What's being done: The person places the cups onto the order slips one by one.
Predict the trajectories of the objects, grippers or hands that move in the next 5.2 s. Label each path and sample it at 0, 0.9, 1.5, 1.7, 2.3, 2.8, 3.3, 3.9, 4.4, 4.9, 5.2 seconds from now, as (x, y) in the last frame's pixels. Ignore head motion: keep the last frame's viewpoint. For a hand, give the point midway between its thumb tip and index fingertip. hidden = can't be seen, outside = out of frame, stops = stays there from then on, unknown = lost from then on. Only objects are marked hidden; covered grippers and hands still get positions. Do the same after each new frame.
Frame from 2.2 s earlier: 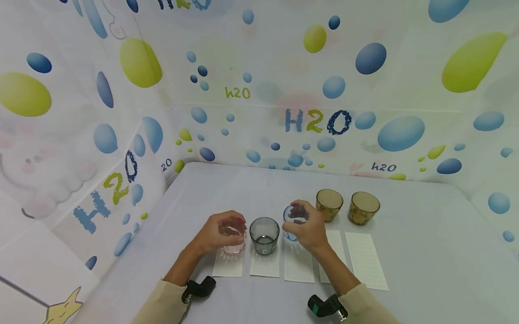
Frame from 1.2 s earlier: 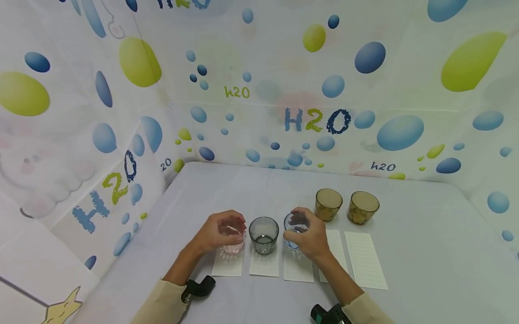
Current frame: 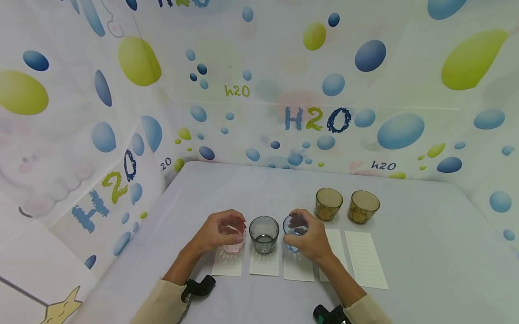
right hand: (281, 226) (282, 228) (282, 228) (281, 227) (282, 226) (281, 226) (284, 222) (296, 212) (310, 201) (318, 194) (318, 193)

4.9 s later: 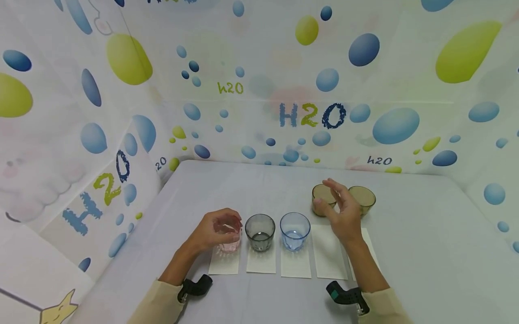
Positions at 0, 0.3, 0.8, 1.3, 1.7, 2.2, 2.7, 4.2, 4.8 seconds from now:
right hand: (314, 191) (313, 190) (318, 189) (320, 191) (321, 191) (321, 192) (319, 195) (320, 198) (323, 200)

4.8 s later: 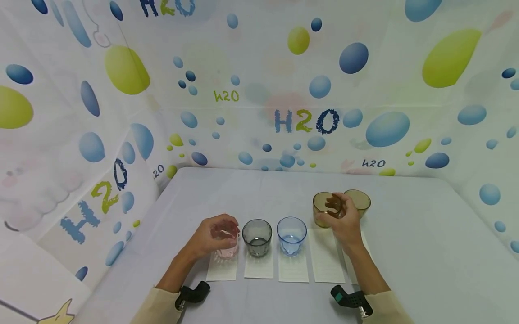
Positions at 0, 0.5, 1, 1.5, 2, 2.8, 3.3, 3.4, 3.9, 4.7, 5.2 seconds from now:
amber glass cup: (325, 210) (326, 211) (326, 216) (327, 222) (328, 225) (327, 232) stops
right hand: (319, 203) (321, 205) (320, 211) (322, 216) (323, 220) (322, 228) (320, 232) (320, 232) (320, 233) (318, 232) (322, 223)

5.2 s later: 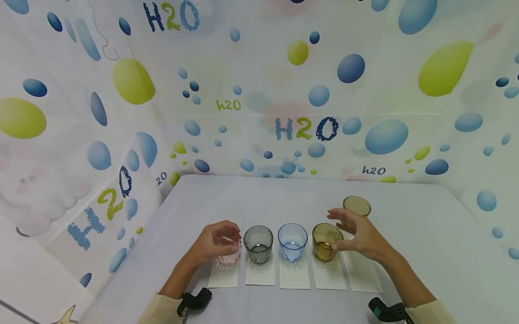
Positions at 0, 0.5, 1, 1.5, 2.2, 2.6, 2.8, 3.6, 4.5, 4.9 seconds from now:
right hand: (323, 229) (327, 212) (333, 202) (334, 200) (340, 198) stops

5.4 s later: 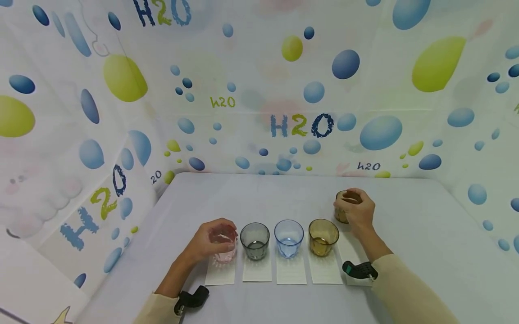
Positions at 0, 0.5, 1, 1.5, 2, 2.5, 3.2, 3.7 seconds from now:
amber glass cup: (345, 206) (349, 209) (350, 211) (352, 216) (356, 220) (358, 227) (356, 235) (355, 238)
right hand: (335, 196) (338, 199) (338, 202) (339, 206) (343, 211) (344, 218) (342, 226) (341, 230)

